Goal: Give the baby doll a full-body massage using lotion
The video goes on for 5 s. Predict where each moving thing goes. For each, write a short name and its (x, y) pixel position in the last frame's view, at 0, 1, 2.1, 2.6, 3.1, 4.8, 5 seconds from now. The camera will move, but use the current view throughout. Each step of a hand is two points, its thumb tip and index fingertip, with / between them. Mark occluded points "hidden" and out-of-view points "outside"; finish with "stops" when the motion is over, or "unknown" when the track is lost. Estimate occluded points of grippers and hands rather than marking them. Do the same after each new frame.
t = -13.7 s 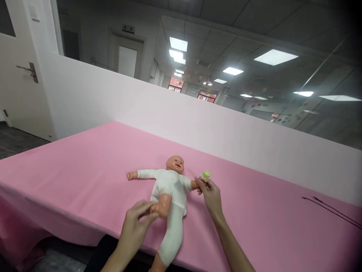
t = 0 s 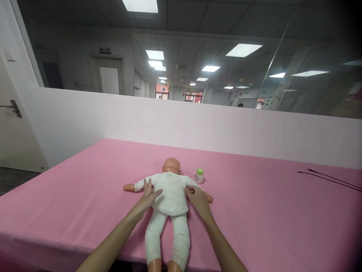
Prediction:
left hand: (163, 189)/(157, 179) (189, 167)/(196, 170) unknown
right hand: (185, 186)/(184, 186) (204, 177)/(200, 169) (159, 194)/(163, 171) (166, 185)/(164, 170) (175, 181)/(173, 175) (172, 194)/(170, 201) (173, 199)/(169, 204)

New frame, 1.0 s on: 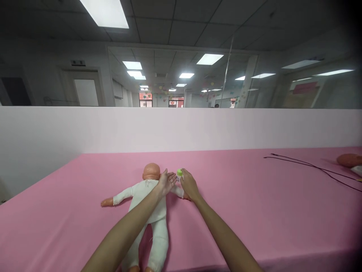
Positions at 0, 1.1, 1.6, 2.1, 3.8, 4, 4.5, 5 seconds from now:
right hand: (182, 177)/(179, 169) (128, 200)/(136, 177) (136, 190)/(138, 176) (155, 185)/(153, 180) (152, 199)/(150, 206) (153, 204)/(149, 210) unknown

